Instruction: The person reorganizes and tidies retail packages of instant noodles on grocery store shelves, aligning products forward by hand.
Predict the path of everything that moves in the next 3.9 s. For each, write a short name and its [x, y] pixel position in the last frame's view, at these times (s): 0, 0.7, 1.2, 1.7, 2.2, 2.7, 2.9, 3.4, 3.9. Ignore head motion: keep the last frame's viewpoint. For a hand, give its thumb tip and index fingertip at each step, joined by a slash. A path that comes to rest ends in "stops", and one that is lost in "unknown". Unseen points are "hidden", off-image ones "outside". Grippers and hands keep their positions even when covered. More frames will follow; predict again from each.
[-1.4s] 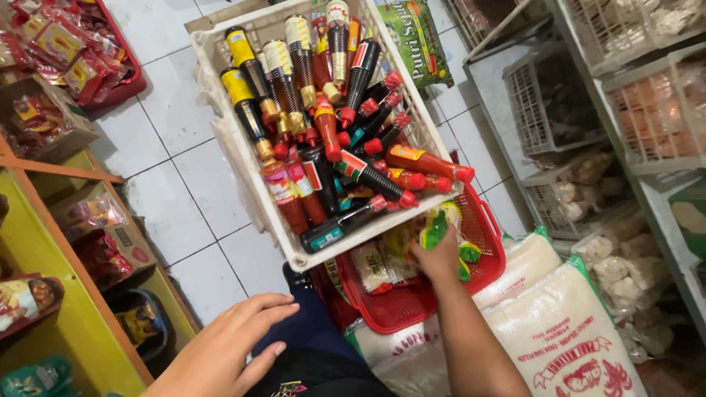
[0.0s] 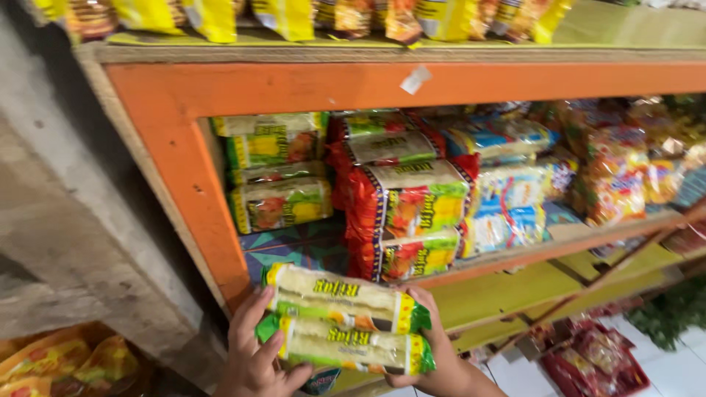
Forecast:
pair of green-yellow Bijag noodle packs: [346, 320] [328, 276] [323, 270] [315, 264] [299, 259] [292, 242] [290, 233] [289, 228] [293, 224]
left hand: [315, 359]/[282, 330] [336, 346]/[330, 338] [341, 337]/[339, 314] [343, 329]/[337, 303] [344, 328]/[339, 298] [338, 315]/[323, 284] [331, 310]/[314, 276] [334, 311]/[316, 270] [331, 310]/[308, 252]
right hand: [385, 370]/[413, 300] [356, 317]/[392, 262] [356, 311]/[389, 255] [356, 303]/[380, 240] [343, 299]/[333, 228] [337, 291]/[320, 255] [339, 286]/[309, 249] [326, 251]/[299, 214] [342, 284]/[319, 239]

